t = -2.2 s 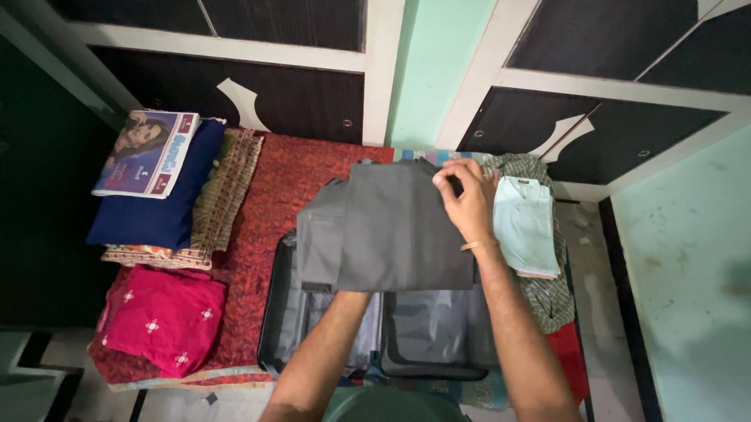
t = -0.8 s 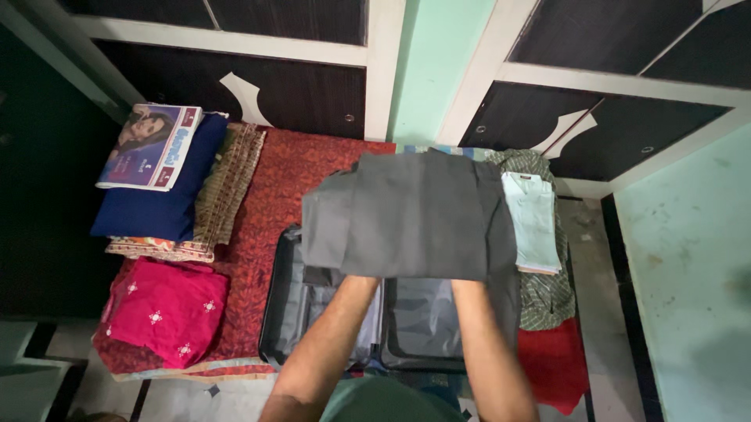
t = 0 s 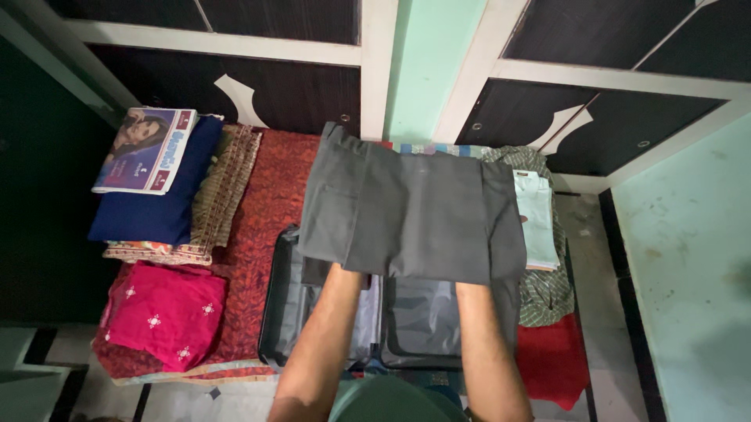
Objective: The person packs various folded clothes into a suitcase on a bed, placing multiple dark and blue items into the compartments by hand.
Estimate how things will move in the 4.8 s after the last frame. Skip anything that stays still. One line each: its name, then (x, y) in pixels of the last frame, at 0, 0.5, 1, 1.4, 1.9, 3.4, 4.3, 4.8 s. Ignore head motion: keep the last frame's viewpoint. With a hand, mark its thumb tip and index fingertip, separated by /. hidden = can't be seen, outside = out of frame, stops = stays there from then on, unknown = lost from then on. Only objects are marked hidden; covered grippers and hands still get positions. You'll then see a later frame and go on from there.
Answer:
dark grey folded trousers: (411, 211) (439, 204) (429, 215) (434, 216) (421, 223) (394, 215) (383, 197) (365, 219)
left hand: (335, 187)/(364, 163) (403, 182)/(398, 144) (486, 209)/(455, 159) (358, 177)/(382, 167) (386, 193)/(405, 198) (350, 194)/(376, 195) (269, 211)/(340, 182) (320, 216)/(311, 192)
right hand: (500, 208)/(468, 179) (495, 201)/(460, 165) (472, 207)/(443, 174) (472, 207)/(438, 178) (458, 211)/(421, 195) (529, 191)/(516, 180) (434, 211)/(441, 191) (421, 207)/(424, 191)

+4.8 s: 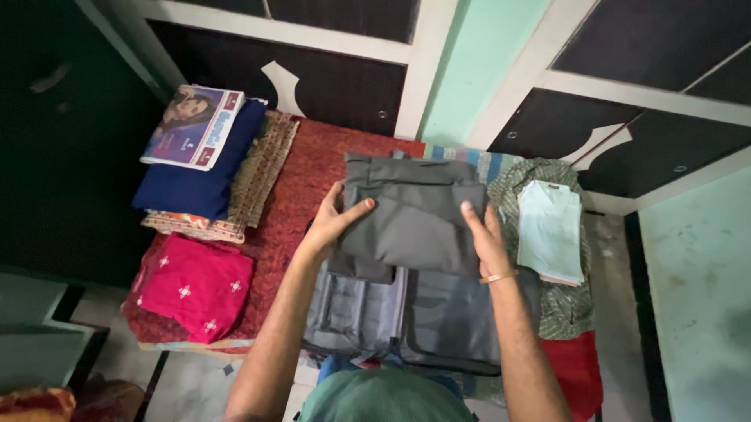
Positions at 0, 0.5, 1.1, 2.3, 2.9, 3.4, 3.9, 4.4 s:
dark grey folded trousers: (411, 215) (377, 230) (361, 251) (361, 248) (359, 240) (351, 243) stops
light grey folded trousers: (407, 176) (407, 176) (407, 176) (407, 176) (407, 176) (407, 173) (404, 171) (398, 220)
left hand: (372, 205)/(362, 182) (345, 216)/(343, 202) (335, 245)/(335, 247) (361, 263)/(356, 237) (375, 270)/(377, 250) (378, 259)/(379, 246) (387, 250)/(387, 241) (379, 252)/(378, 252)
right hand: (467, 209)/(469, 194) (417, 239)/(425, 217) (388, 266)/(402, 244) (358, 271)/(368, 247) (436, 207)/(434, 205) (449, 205)/(445, 213) (442, 204)/(439, 205) (423, 269)/(418, 263)

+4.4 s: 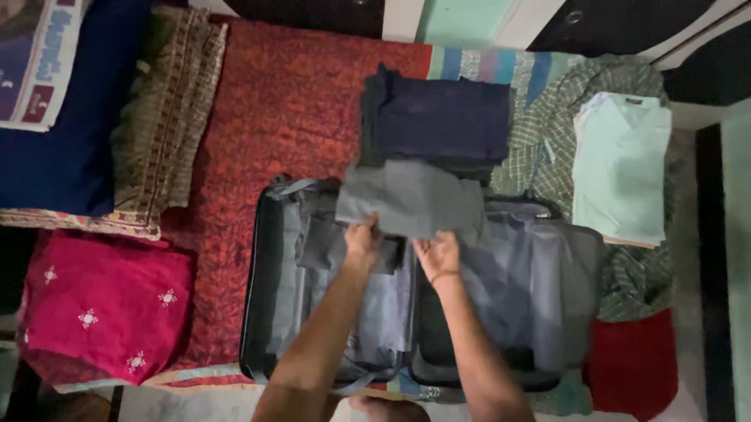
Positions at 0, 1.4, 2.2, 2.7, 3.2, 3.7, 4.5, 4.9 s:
light grey folded trousers: (411, 202) (391, 219) (395, 220) (396, 217) (386, 218) (366, 204) (361, 211) (353, 215)
left hand: (376, 212)/(373, 210) (391, 229)/(386, 195) (416, 275)/(406, 234) (418, 279)/(403, 237) (378, 223)/(396, 222) (345, 226)/(335, 214) (336, 249)/(347, 228) (350, 237)/(343, 225)
right hand: (441, 232)/(433, 223) (392, 217)/(399, 189) (449, 237)/(455, 239) (445, 246)/(454, 245) (414, 247)/(427, 239) (346, 252)/(357, 231) (379, 222)/(395, 215) (367, 224)/(374, 210)

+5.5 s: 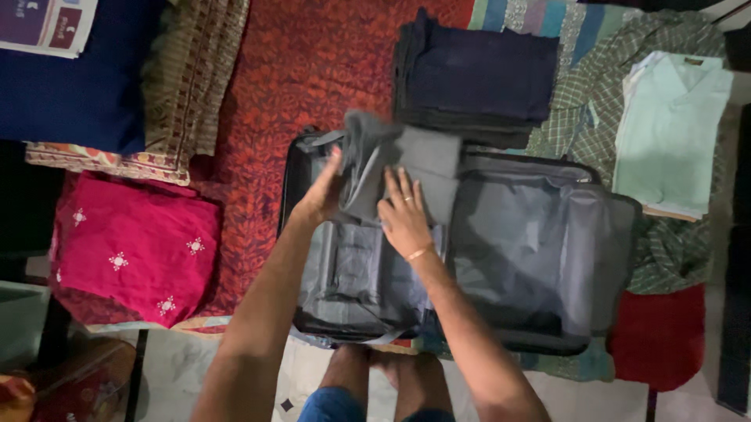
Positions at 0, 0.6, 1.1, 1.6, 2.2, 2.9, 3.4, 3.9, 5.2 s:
dark grey folded trousers: (351, 178) (351, 178) (351, 178) (351, 178) (351, 178) (351, 178) (351, 178) (351, 178) (380, 181)
light grey folded trousers: (399, 171) (388, 191) (389, 231) (375, 260) (372, 264) (373, 264) (368, 265) (379, 263) (379, 263)
left hand: (333, 152)/(362, 161) (359, 182)/(351, 177) (348, 223)/(356, 213) (331, 249)/(323, 239) (336, 252)/(309, 238) (362, 282)/(352, 252) (362, 283)/(348, 250) (375, 269)/(362, 229) (351, 211)/(343, 207)
right hand: (384, 222)/(384, 213) (413, 209)/(435, 190) (439, 228)/(435, 226) (403, 269)/(420, 240) (397, 271)/(414, 246) (363, 290)/(372, 259) (365, 288)/(375, 252) (411, 284)/(423, 251) (424, 218)/(419, 211)

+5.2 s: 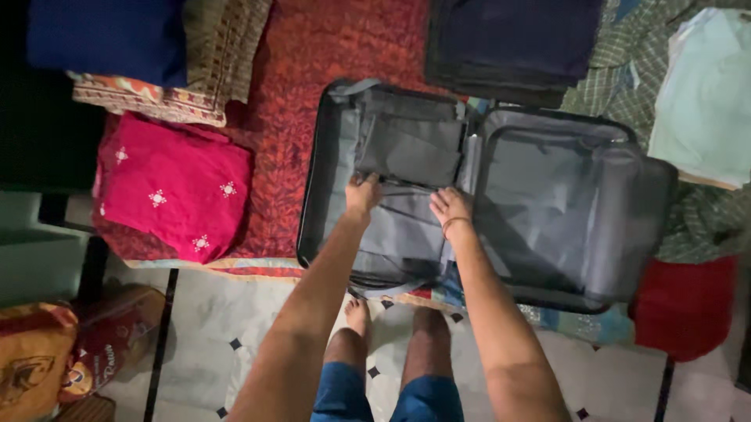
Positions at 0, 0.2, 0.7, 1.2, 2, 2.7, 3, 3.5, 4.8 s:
dark grey folded trousers: (411, 143) (412, 142) (410, 153) (400, 226) (399, 233) (397, 232) (397, 234) (395, 234) (401, 242)
left hand: (376, 175)/(368, 171) (372, 168)/(366, 167) (364, 171)/(353, 166) (372, 225)/(353, 215) (384, 231)/(384, 196) (384, 239)/(374, 194) (380, 227)/(334, 205) (377, 227)/(347, 224) (384, 165)/(366, 166)
right hand: (450, 186)/(444, 180) (451, 181)/(444, 174) (446, 194)/(449, 188) (425, 248)/(442, 240) (395, 251)/(407, 216) (400, 248)/(413, 214) (421, 225)/(443, 199) (420, 231)/(440, 201) (436, 195)/(451, 185)

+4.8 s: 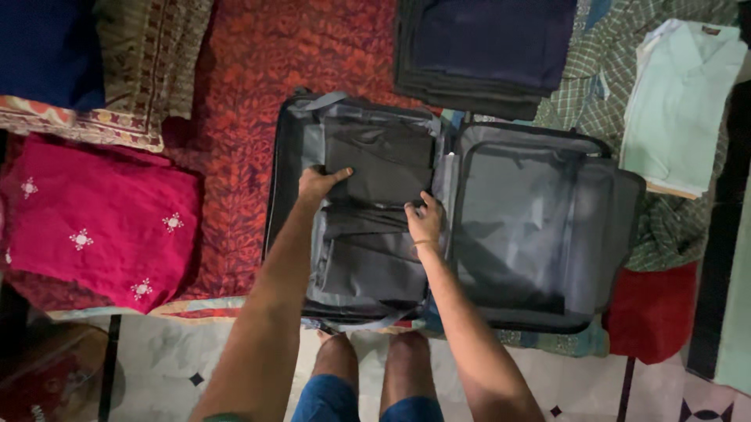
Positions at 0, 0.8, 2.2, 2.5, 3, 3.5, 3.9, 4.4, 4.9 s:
dark grey folded trousers: (373, 252) (373, 252) (373, 252) (373, 262) (370, 265) (401, 258) (408, 199) (393, 181) (392, 181)
dark brown folded trousers: (379, 163) (378, 163) (309, 163) (308, 165) (305, 163) (311, 168) (321, 177) (313, 174) (310, 170)
left hand: (349, 173)/(329, 173) (355, 182)/(329, 183) (291, 194)/(310, 193) (292, 197)/(309, 195) (288, 196)/(307, 193) (303, 202)/(320, 202) (288, 214)/(312, 204) (277, 215)/(300, 199) (338, 181)/(331, 151)
right hand: (409, 204)/(424, 192) (374, 235)/(392, 211) (344, 145)/(351, 138) (359, 249)/(366, 207) (359, 258)/(364, 224) (400, 251)/(419, 230) (416, 194)/(430, 183) (400, 173)/(434, 167) (353, 193)/(367, 151)

